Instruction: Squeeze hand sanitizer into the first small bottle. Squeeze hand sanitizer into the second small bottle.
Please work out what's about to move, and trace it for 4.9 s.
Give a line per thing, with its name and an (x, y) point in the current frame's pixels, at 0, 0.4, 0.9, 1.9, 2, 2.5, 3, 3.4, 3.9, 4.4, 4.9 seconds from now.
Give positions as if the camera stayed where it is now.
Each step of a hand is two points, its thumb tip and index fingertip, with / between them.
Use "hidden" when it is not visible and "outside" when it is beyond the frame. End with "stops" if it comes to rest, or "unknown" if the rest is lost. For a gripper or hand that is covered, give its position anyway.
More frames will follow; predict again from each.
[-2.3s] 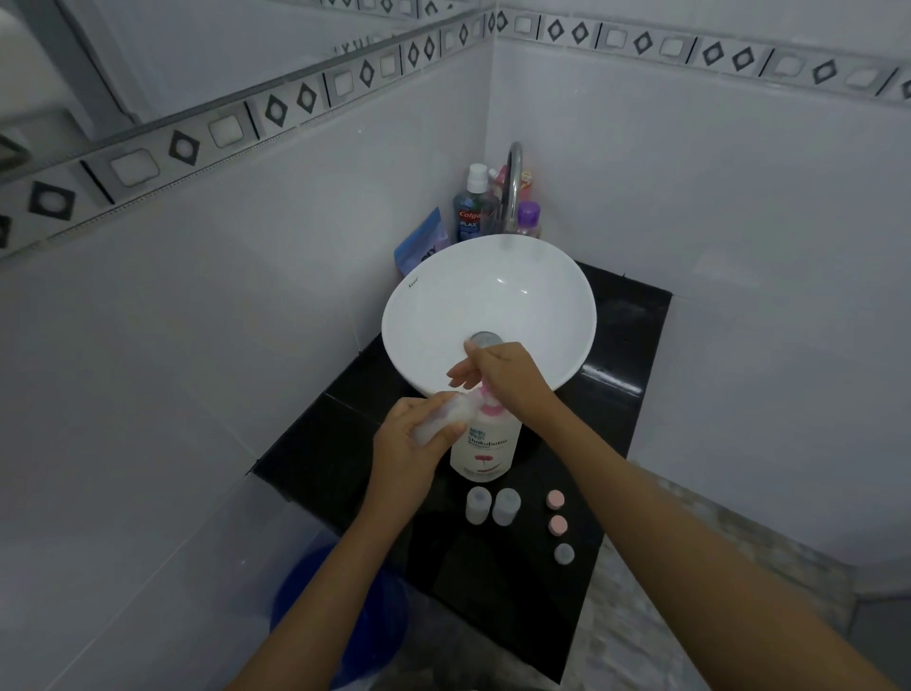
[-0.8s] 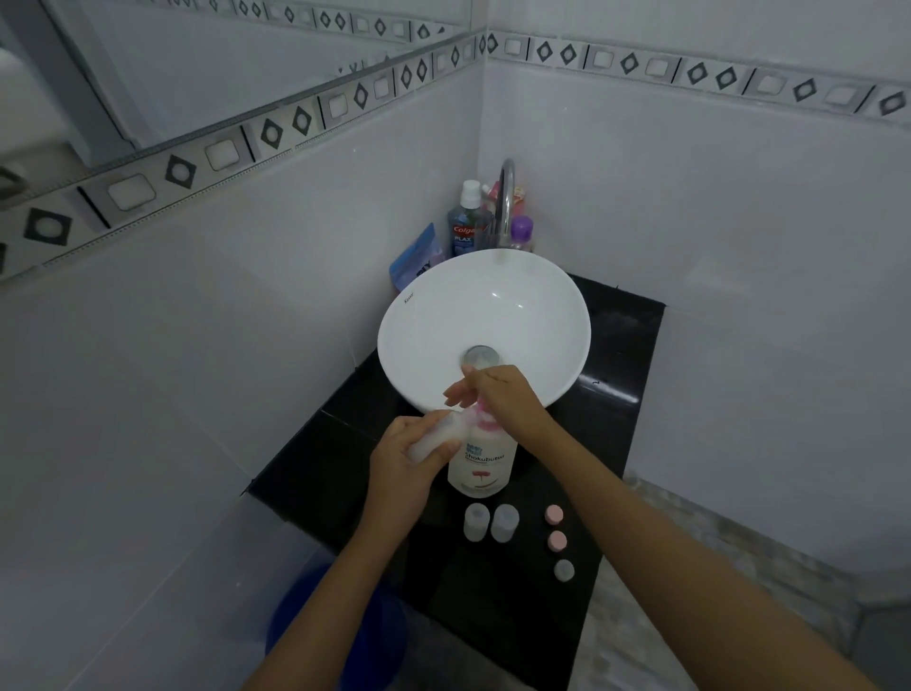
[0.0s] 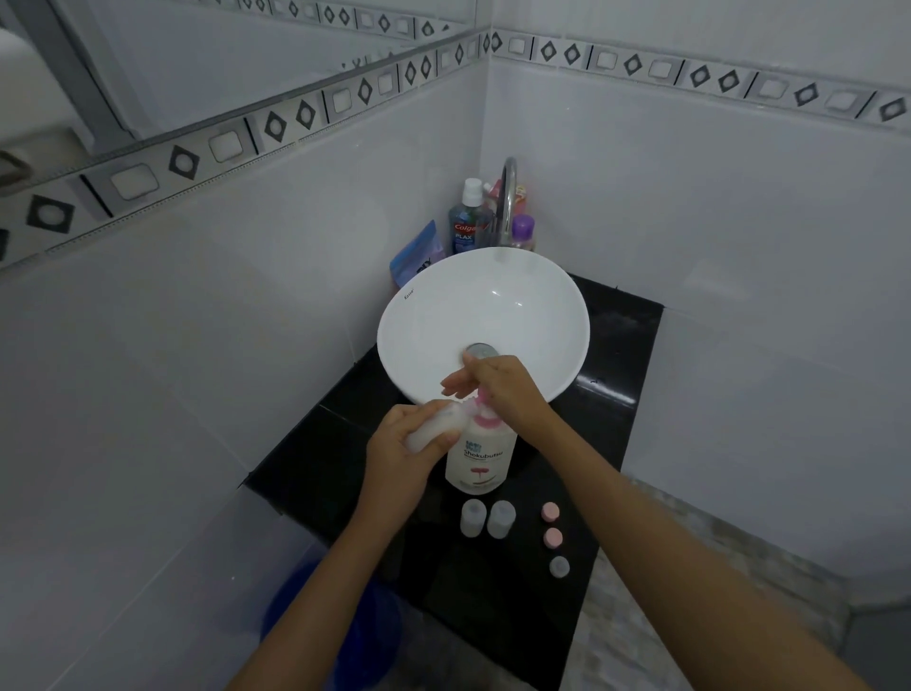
small translucent plastic bottle: (437, 426) (439, 433) (442, 432) (430, 435) (429, 460) (439, 518) stops
small translucent plastic bottle: (473, 517) (473, 517) (473, 517) (473, 517) (473, 517) (473, 517) (473, 517) (474, 517) (446, 442) (447, 432) (442, 429)
left hand: (455, 429)/(449, 400) (455, 434)/(451, 405) (461, 442)/(449, 406) (443, 444)/(435, 410) (445, 469)/(436, 438) (443, 532)/(445, 510) (476, 529)/(460, 478) (483, 522)/(474, 494) (466, 448)/(451, 426) (467, 434)/(452, 410) (464, 435)/(450, 409)

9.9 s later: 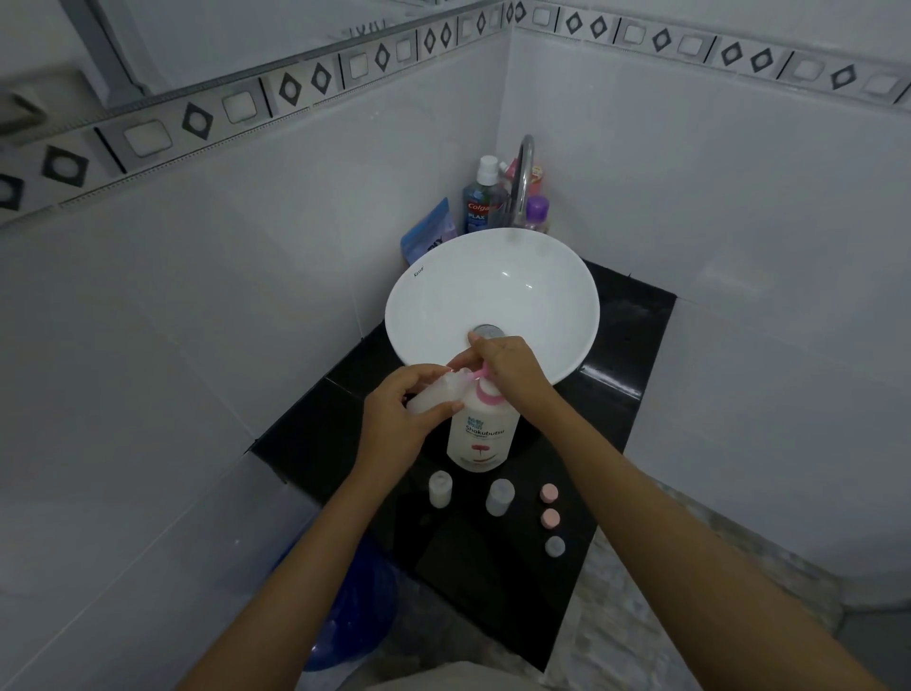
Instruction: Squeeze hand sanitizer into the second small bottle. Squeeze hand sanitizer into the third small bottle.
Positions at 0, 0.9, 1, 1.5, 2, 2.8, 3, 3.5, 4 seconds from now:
small translucent plastic bottle: (438, 393) (456, 470) (465, 478) (465, 491) stops
small translucent plastic bottle: (500, 496) (500, 496) (500, 496) (500, 496) (500, 496) (495, 478) (457, 441) (441, 403) (441, 401)
left hand: (459, 400)/(446, 370) (469, 482)/(462, 452) (478, 489)/(470, 459) (476, 496)/(472, 468) (488, 503)/(477, 458) (509, 485)/(496, 466) (473, 448)/(466, 426) (460, 406)/(452, 378) (463, 404)/(452, 376)

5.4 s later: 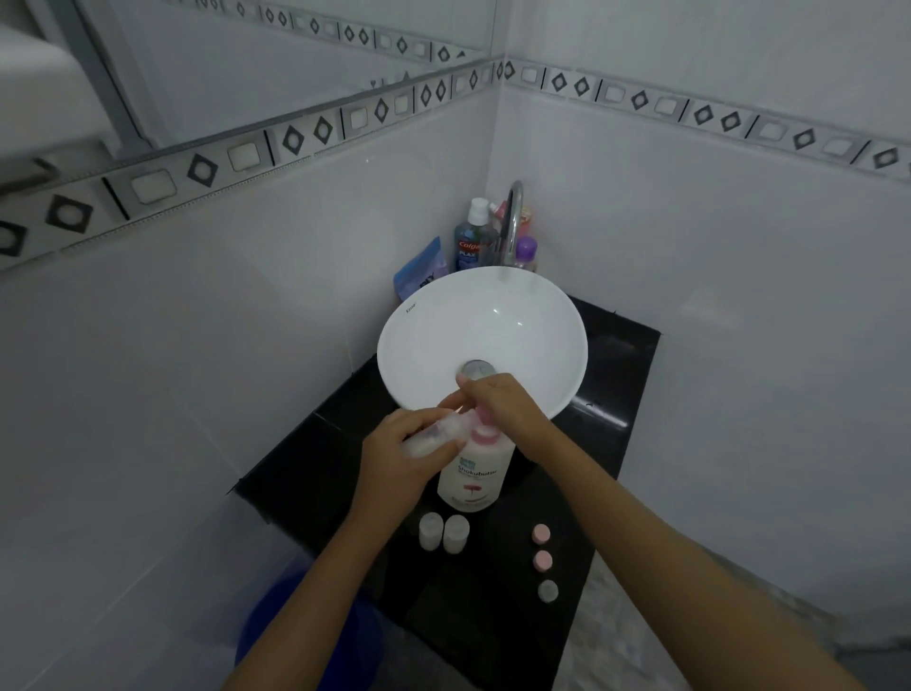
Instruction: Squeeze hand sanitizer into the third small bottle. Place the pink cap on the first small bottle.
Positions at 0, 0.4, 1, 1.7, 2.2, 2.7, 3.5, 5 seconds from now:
small translucent plastic bottle: (437, 436) (437, 442) (436, 445) (436, 439) (437, 439) (435, 440) (423, 432) (432, 517)
left hand: (462, 436)/(454, 414) (461, 445)/(451, 422) (459, 451)/(449, 423) (459, 444)/(451, 416) (460, 445)/(450, 419) (459, 445)/(449, 419) (441, 439)/(429, 412) (443, 522)/(447, 489)
right hand: (460, 374)/(441, 404) (464, 385)/(445, 417) (463, 384)/(447, 417) (460, 372)/(450, 396) (465, 385)/(451, 409) (466, 387)/(447, 408) (467, 370)/(452, 386) (527, 526)/(548, 528)

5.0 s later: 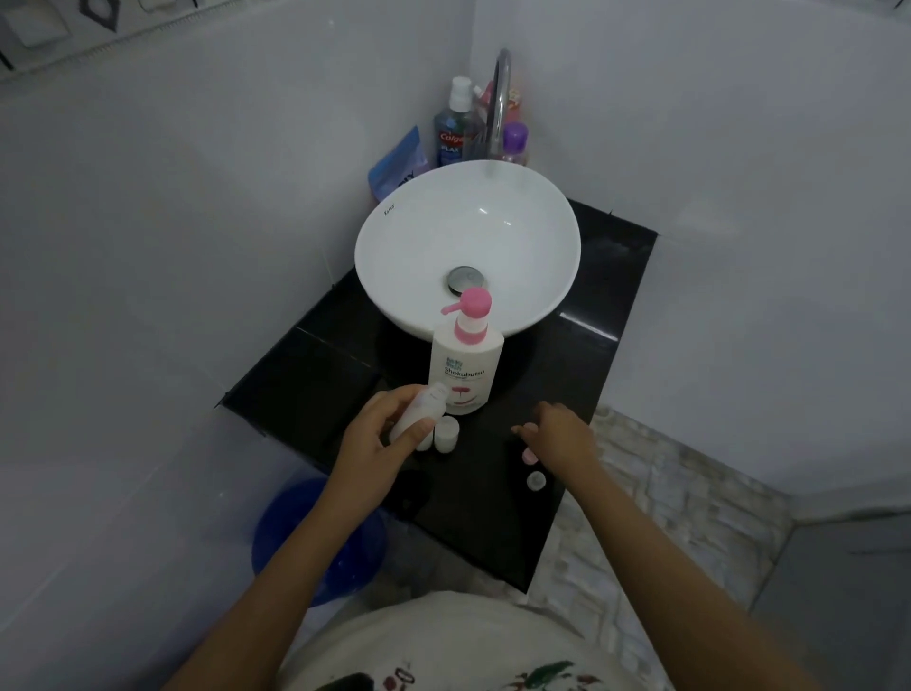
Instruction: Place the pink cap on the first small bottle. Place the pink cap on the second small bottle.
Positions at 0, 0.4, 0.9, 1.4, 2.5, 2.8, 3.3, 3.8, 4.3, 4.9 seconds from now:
small translucent plastic bottle: (419, 413) (419, 423) (429, 432) (438, 439) (444, 439) (448, 442) (446, 443) (445, 450) (459, 459) (480, 436)
small pink cap: (528, 429) (517, 421) (483, 417) (487, 430) (493, 430) (497, 435) (492, 437) (491, 443) (499, 449) (484, 422)
left hand: (430, 418)/(432, 387) (428, 428)/(427, 403) (440, 433)/(442, 409) (451, 436)/(455, 418) (462, 438)/(463, 423) (468, 440)/(469, 425) (467, 441)/(467, 427) (461, 447)/(463, 435) (477, 479)/(472, 438) (452, 443)/(447, 402)
right hand: (516, 425)/(537, 425) (514, 416)/(518, 419) (489, 420)/(479, 397) (487, 405)/(483, 419) (496, 412)/(489, 422) (498, 412)/(491, 427) (493, 422)/(488, 434) (489, 438)/(488, 436) (497, 443)/(495, 439) (484, 424)/(484, 413)

